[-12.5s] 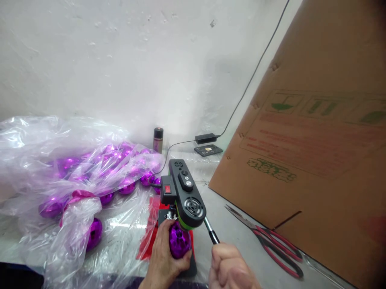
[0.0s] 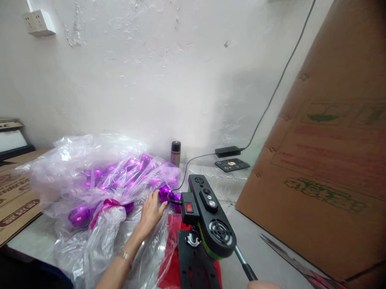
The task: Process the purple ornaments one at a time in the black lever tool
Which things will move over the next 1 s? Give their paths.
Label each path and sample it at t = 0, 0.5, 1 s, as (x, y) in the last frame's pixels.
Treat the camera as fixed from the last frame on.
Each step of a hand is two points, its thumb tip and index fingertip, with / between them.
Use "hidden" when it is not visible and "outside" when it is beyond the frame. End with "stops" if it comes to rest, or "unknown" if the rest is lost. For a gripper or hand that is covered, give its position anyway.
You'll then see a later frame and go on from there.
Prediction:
purple faceted ball ornament: (164, 194) (161, 201) (177, 265)
left hand: (167, 202)/(163, 197) (156, 190)/(160, 194) (173, 262)/(167, 249)

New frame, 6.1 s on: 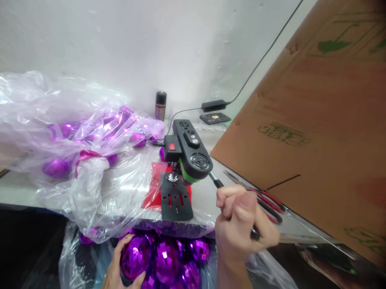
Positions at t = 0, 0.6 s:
purple faceted ball ornament: (136, 257) (143, 237)
left hand: (140, 262)/(129, 238) (166, 273)/(169, 240)
right hand: (241, 192)/(228, 222) (233, 198)/(224, 227)

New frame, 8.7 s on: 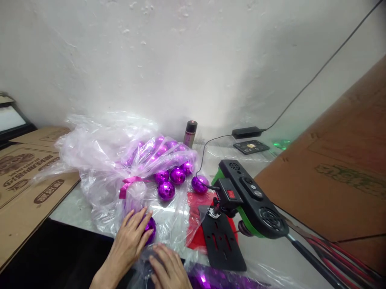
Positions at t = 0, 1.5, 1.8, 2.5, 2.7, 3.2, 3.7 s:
purple faceted ball ornament: (145, 230) (178, 227) (199, 234) (188, 237) (189, 230) stops
left hand: (150, 229)/(157, 211) (170, 221)/(178, 221) (203, 235)/(188, 222) (187, 238)/(175, 224) (186, 230)/(174, 218) (186, 223)/(178, 212) (185, 222)/(188, 221)

